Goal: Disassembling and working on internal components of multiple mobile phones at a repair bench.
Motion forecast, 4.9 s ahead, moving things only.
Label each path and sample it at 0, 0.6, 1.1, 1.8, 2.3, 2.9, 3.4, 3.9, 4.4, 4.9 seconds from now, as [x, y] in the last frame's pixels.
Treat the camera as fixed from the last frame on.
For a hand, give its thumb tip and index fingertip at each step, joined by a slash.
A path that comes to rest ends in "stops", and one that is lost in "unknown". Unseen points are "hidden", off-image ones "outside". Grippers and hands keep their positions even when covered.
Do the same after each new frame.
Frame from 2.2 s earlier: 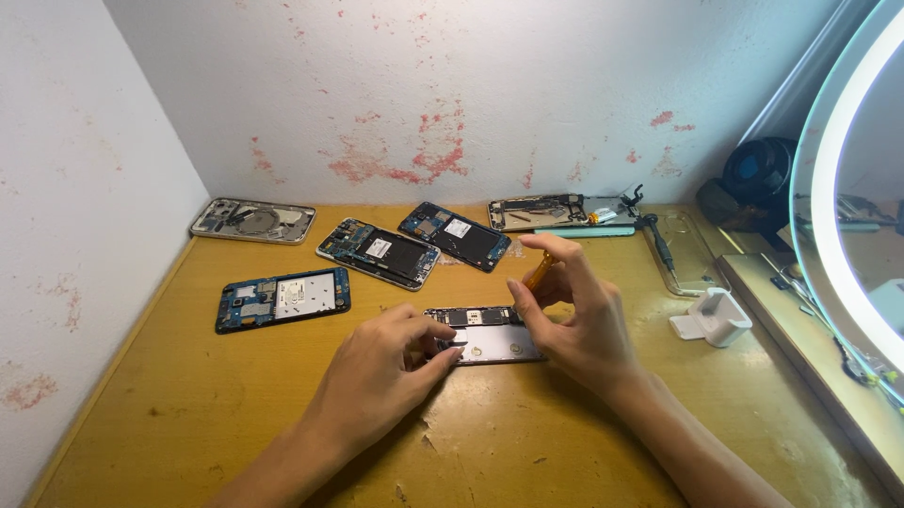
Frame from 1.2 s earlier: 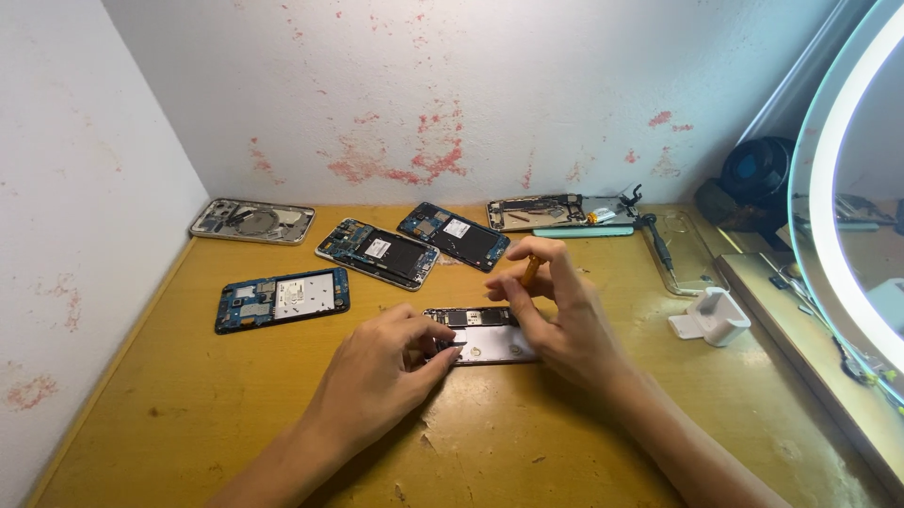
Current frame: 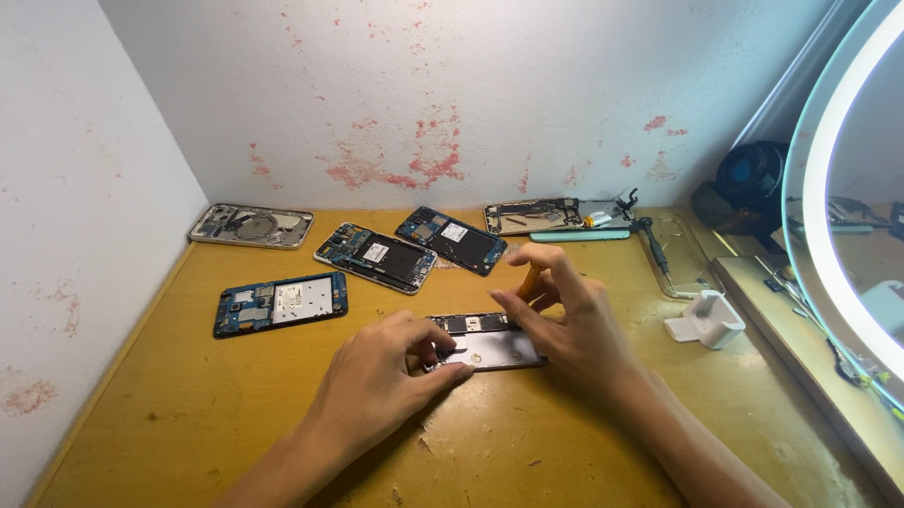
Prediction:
orange precision screwdriver: [530, 281] [595, 235] [627, 235] [520, 282] [501, 298] [499, 301] [503, 299] [561, 273] stops
left hand: [467, 372]/[448, 347] [463, 369]/[448, 349] [461, 368]/[447, 345] [450, 355]/[443, 332] [452, 359]/[445, 344] [449, 354]/[445, 346] [456, 360]/[446, 338] [503, 369]/[488, 322] [512, 358]/[509, 307] [510, 360]/[508, 312]
right hand: [501, 296]/[514, 255] [564, 246]/[589, 200] [612, 234]/[626, 221] [502, 288]/[525, 242] [480, 311]/[500, 263] [478, 314]/[498, 268] [480, 311]/[501, 266] [538, 268]/[563, 216] [538, 271]/[561, 224] [535, 271]/[553, 225]

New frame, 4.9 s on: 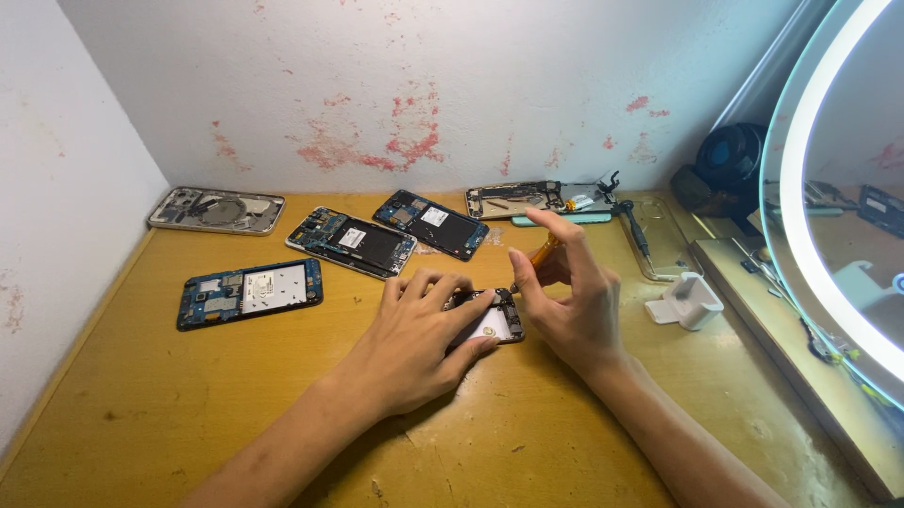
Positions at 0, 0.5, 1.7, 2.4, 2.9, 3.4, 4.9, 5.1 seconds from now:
orange precision screwdriver: [540, 257] [539, 259] [529, 258] [527, 259] [527, 261] [523, 263] [514, 264] [514, 265]
left hand: [490, 346]/[489, 297] [490, 346]/[488, 296] [489, 344]/[489, 298] [489, 345]/[489, 298] [489, 346]/[490, 298] [490, 347]/[476, 293] [462, 308]/[454, 297] [461, 307]/[453, 297]
right hand: [516, 255]/[534, 207] [514, 256]/[533, 209] [501, 267]/[514, 226] [513, 265]/[510, 223] [508, 258]/[509, 223] [501, 271]/[505, 221] [500, 256]/[514, 231] [500, 258]/[514, 233]

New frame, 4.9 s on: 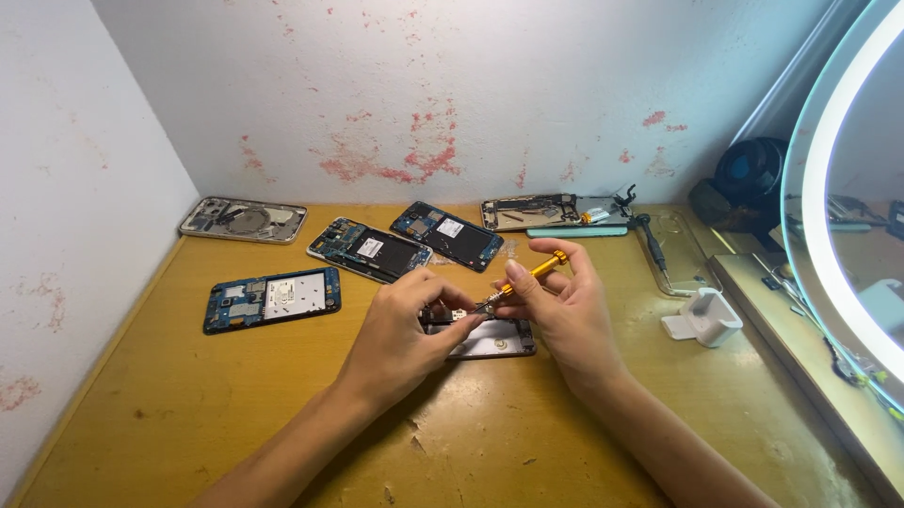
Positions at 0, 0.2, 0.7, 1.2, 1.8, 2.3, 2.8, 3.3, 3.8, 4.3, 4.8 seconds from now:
right hand: [516, 268]/[529, 244] [516, 271]/[530, 246] [510, 275]/[533, 243] [505, 281]/[533, 246] [525, 261]/[550, 230] [521, 265]/[564, 207] [506, 280]/[525, 226] [505, 280]/[522, 227] [503, 292]/[503, 244] [506, 282]/[515, 236] [516, 275]/[522, 231]

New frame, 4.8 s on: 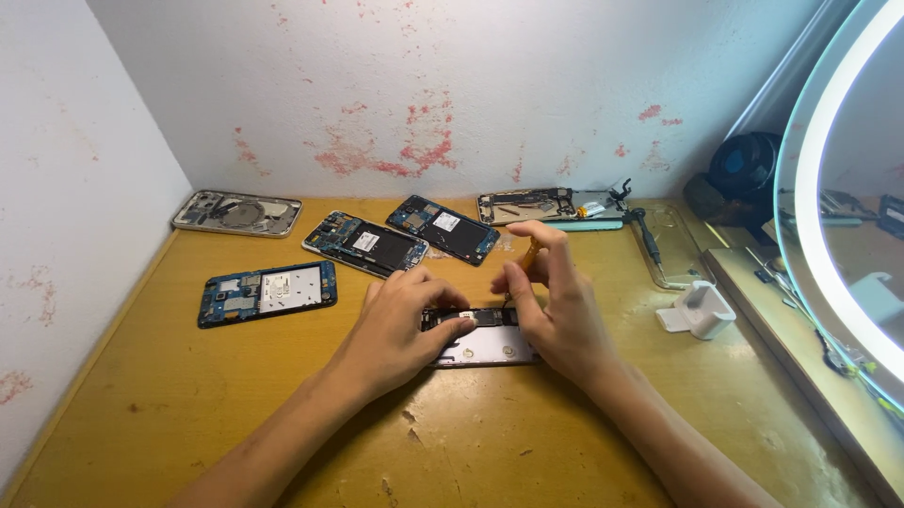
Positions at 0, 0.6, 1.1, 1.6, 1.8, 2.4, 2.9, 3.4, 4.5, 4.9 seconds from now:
orange precision screwdriver: [525, 264] [517, 266] [514, 275] [518, 272] [588, 228] [615, 230] [526, 261] [520, 268] [513, 271] [511, 272]
left hand: [471, 327]/[461, 310] [472, 329]/[460, 312] [470, 329]/[458, 311] [470, 327]/[460, 309] [465, 319]/[457, 303] [461, 311]/[459, 294] [476, 325]/[457, 308] [468, 322]/[457, 309] stops
right hand: [512, 268]/[517, 224] [495, 273]/[501, 226] [513, 255]/[506, 220] [495, 287]/[503, 224] [558, 239]/[591, 190] [594, 233]/[627, 197] [506, 271]/[538, 224] [494, 280]/[524, 234] [488, 290]/[516, 241] [486, 291]/[513, 244]

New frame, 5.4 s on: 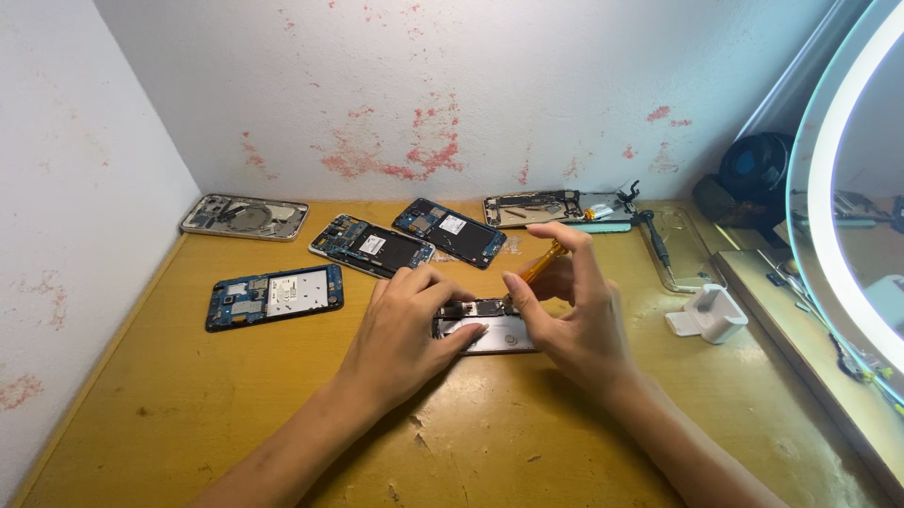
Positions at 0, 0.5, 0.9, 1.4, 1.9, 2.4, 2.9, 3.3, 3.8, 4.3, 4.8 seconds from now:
orange precision screwdriver: [538, 267] [543, 267] [539, 269] [534, 266] [528, 269] [533, 268] [534, 266] [528, 271] [620, 230] [615, 231] [539, 261]
right hand: [511, 279]/[539, 228] [520, 276]/[535, 225] [518, 278]/[530, 227] [508, 279]/[516, 235] [501, 283]/[510, 240] [505, 280]/[514, 236] [511, 278]/[514, 235] [503, 288]/[509, 243] [597, 236]/[628, 189] [594, 236]/[623, 192] [520, 267]/[545, 226]

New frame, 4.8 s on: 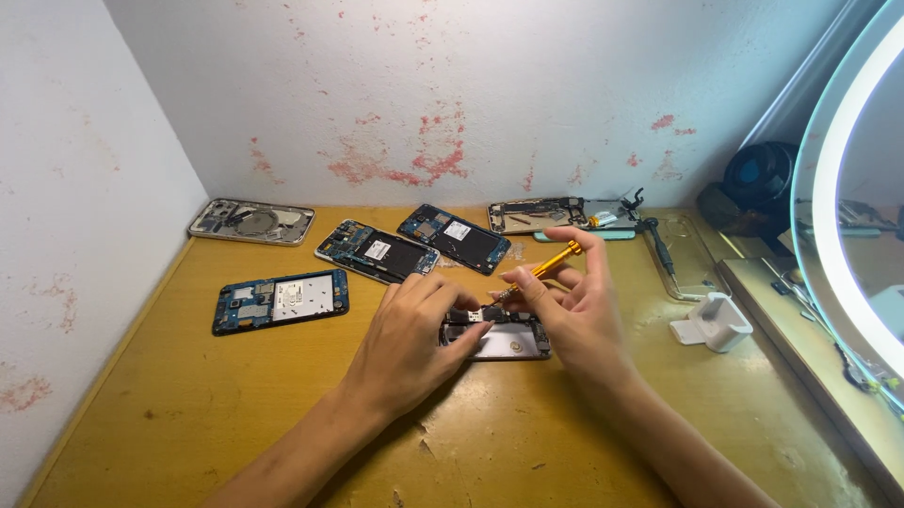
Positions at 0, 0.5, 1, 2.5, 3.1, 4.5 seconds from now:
orange precision screwdriver: [545, 268] [533, 275] [530, 276] [537, 270] [523, 270] [524, 277]
right hand: [526, 274]/[551, 234] [515, 283]/[540, 237] [511, 288]/[535, 241] [517, 281]/[545, 217] [501, 278]/[508, 232] [505, 290]/[534, 236]

